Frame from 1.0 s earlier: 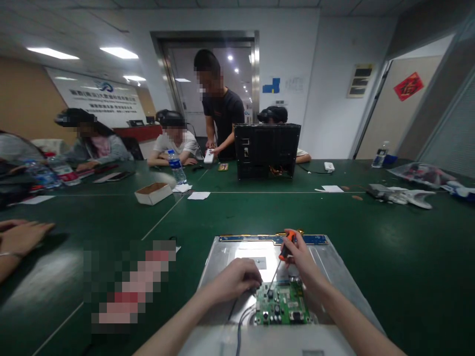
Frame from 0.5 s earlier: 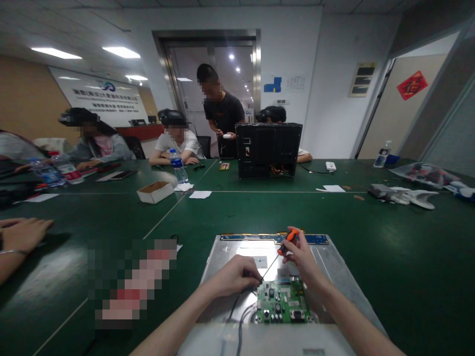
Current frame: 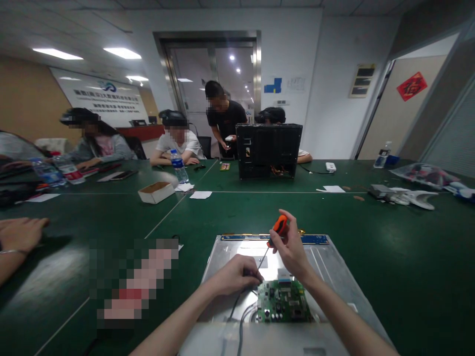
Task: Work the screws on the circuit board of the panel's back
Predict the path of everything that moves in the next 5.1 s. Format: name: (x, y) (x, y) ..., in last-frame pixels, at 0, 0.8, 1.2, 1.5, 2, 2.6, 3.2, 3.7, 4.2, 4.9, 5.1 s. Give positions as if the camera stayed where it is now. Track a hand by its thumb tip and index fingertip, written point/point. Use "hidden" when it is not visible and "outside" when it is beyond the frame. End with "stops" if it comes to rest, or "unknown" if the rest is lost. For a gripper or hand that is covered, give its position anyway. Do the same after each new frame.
orange-handled screwdriver: (275, 234) (274, 246) (271, 250) (271, 250) stops
right hand: (271, 232)/(279, 214) (269, 250)/(277, 229) (267, 254)/(273, 234) (266, 256)/(271, 235) stops

